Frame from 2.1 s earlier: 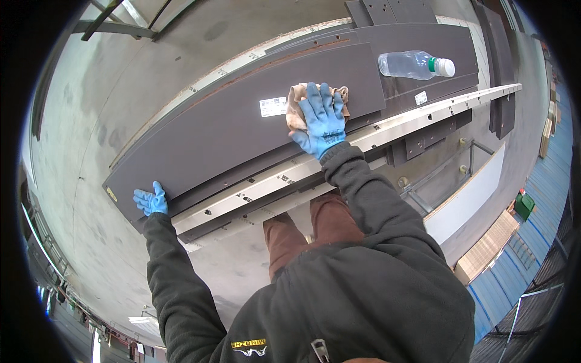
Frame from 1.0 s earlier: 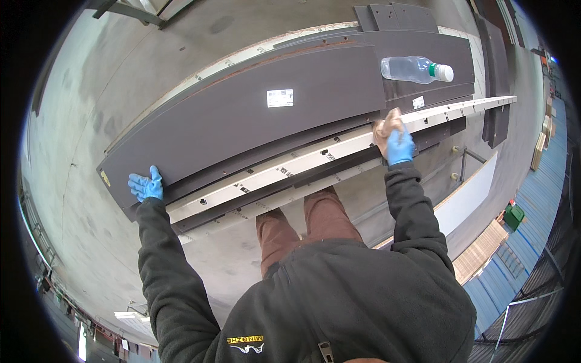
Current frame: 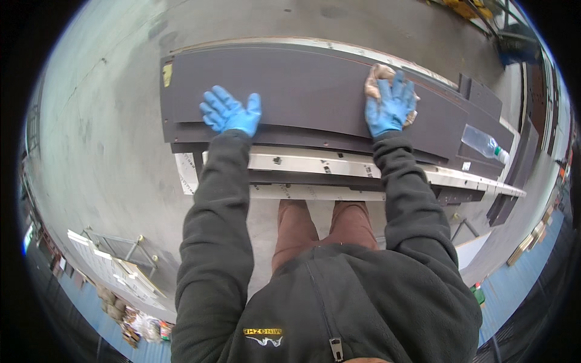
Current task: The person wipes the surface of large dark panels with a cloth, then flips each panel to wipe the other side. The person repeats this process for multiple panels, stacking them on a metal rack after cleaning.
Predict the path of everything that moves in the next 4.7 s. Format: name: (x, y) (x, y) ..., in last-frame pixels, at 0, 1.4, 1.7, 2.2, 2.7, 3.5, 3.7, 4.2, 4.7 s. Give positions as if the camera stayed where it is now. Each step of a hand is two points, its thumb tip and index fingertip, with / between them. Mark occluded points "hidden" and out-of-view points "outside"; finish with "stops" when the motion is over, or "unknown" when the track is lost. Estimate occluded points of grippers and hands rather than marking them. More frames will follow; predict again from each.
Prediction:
beige cloth: (383, 86) (173, 109) (209, 95) (378, 140) (456, 146) (476, 131) (472, 128) (463, 166) (456, 172)
long dark gray panel: (313, 93) (313, 93) (313, 93) (315, 87) (322, 95) (318, 109) (316, 125) (320, 183) (317, 181)
left hand: (255, 97)/(213, 89) (153, 116)/(162, 103) (202, 84)/(182, 74) (193, 83)/(177, 75) (184, 62)/(164, 72) (108, 123)/(130, 116) (121, 147)/(139, 140) (151, 197)/(157, 194) (154, 194)/(157, 189)
right hand: (365, 95)/(375, 82) (182, 121)/(172, 105) (191, 129)/(183, 116) (379, 149)/(380, 138) (460, 144)/(460, 138) (487, 141)/(480, 129) (477, 129)/(473, 118) (464, 161)/(463, 158) (464, 173)/(460, 171)

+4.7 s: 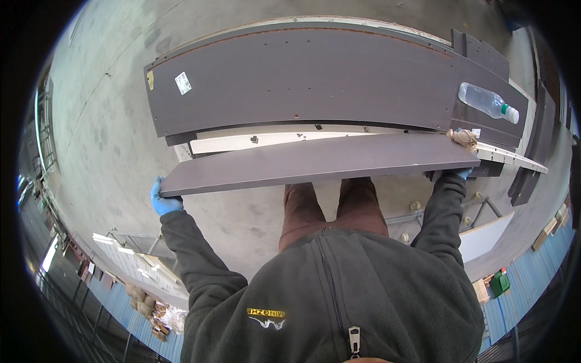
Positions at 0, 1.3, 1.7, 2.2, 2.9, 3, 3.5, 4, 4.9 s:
beige cloth: (463, 139) (173, 71) (250, 94) (458, 130) (455, 153) (462, 150) (462, 76) (443, 54) (378, 76)
long dark gray panel: (318, 160) (271, 171) (295, 170) (321, 176) (317, 172) (317, 163) (314, 82) (301, 90) (314, 83)
left hand: (155, 183)/(158, 179) (177, 189)/(172, 175) (174, 187)/(174, 176) (159, 186)/(162, 181) (152, 194)/(156, 187) (148, 195)/(150, 188) (147, 143)/(150, 138) (161, 149)/(160, 154) unknown
right hand: (472, 140)/(467, 137) (167, 85)/(163, 83) (252, 124)/(234, 117) (465, 147)/(461, 137) (462, 155)/(455, 149) (467, 152)/(461, 145) (464, 77)/(466, 70) (439, 77)/(446, 59) (401, 76)/(408, 79)

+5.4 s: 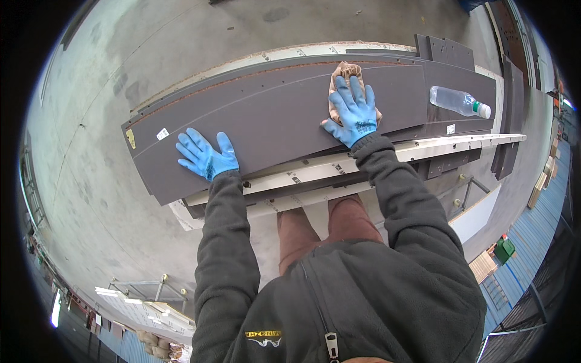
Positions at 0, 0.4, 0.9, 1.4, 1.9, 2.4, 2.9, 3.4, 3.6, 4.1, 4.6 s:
beige cloth: (347, 86) (241, 117) (444, 76) (331, 95) (319, 86) (441, 79) (243, 101) (432, 85) (268, 124) (439, 124) (401, 107)
right hand: (327, 123)/(334, 94) (240, 150)/(227, 126) (441, 76)/(445, 74) (331, 123)/(330, 106) (325, 124)/(328, 98) (436, 69)/(436, 67) (245, 127)/(228, 100) (419, 90)/(426, 79) (297, 137)/(291, 118) (439, 124)/(443, 118) (370, 133)/(388, 108)

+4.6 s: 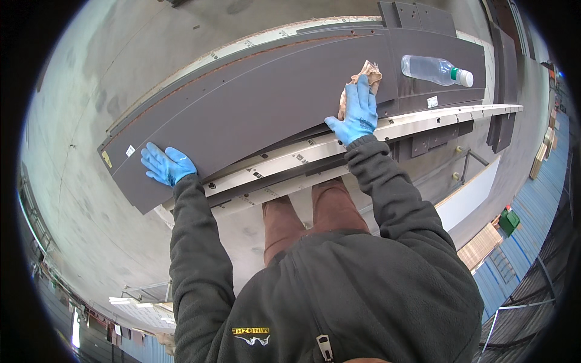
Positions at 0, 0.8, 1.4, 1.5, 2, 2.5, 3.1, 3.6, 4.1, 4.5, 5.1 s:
beige cloth: (363, 83) (364, 82) (363, 82) (363, 82) (360, 84) (203, 142) (397, 42) (190, 92) (154, 130) (128, 227) (158, 230)
right hand: (331, 116)/(348, 86) (322, 119)/(343, 84) (321, 119)/(341, 84) (322, 119)/(342, 85) (334, 110)/(347, 83) (221, 168)/(205, 159) (397, 54)/(397, 36) (207, 111)/(194, 103) (166, 147)/(160, 135) (124, 215)/(125, 214) (166, 219)/(165, 215)

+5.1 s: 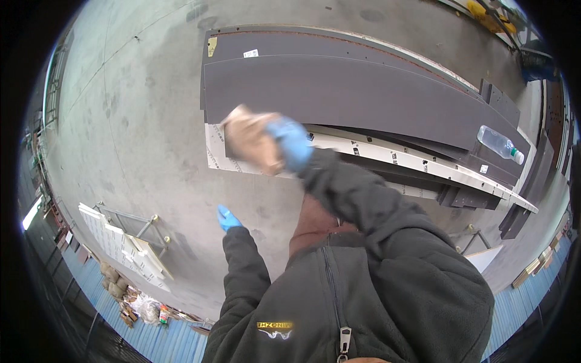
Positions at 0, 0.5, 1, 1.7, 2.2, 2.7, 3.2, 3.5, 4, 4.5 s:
beige cloth: (252, 139) (413, 101) (176, 108) (202, 81) (241, 89) (241, 89) (241, 89) (240, 86) (444, 106) (478, 137)
left hand: (221, 205)/(218, 205) (194, 111)/(208, 103) (163, 129)/(194, 113) (183, 131)/(185, 123) (215, 113)/(208, 115) (217, 114)/(209, 112) (215, 114)/(207, 113) (214, 114)/(208, 111) (209, 114)/(205, 111) (207, 116)/(203, 112)
right hand: (264, 135)/(259, 133) (398, 113)/(402, 110) (184, 114)/(185, 106) (203, 112)/(201, 95) (370, 76)/(370, 80) (367, 71)/(367, 75) (261, 96)/(265, 81) (243, 108)/(236, 88) (432, 119)/(443, 115) (467, 134)/(475, 139)

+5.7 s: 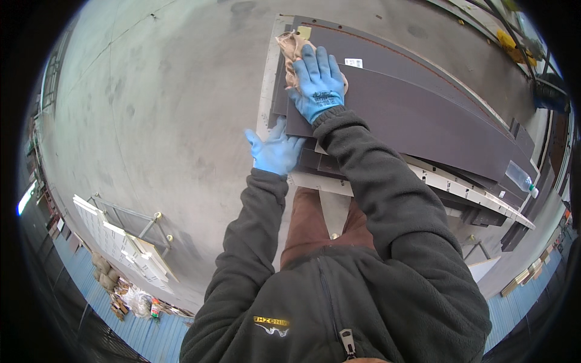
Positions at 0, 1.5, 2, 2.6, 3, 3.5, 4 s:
beige cloth: (298, 56) (348, 192) (475, 150) (455, 96) (293, 59) (244, 159) (482, 163)
left hand: (245, 127)/(288, 114) (256, 164)/(252, 138) (269, 163)/(257, 156) (272, 126)/(281, 116) (260, 124)/(288, 115) (214, 152)/(233, 138) (255, 129)/(261, 121)
right hand: (290, 89)/(299, 61) (358, 186)/(346, 185) (468, 164)/(464, 151) (443, 91)/(459, 90) (277, 90)/(289, 63) (242, 156)/(237, 162) (467, 160)/(470, 155)

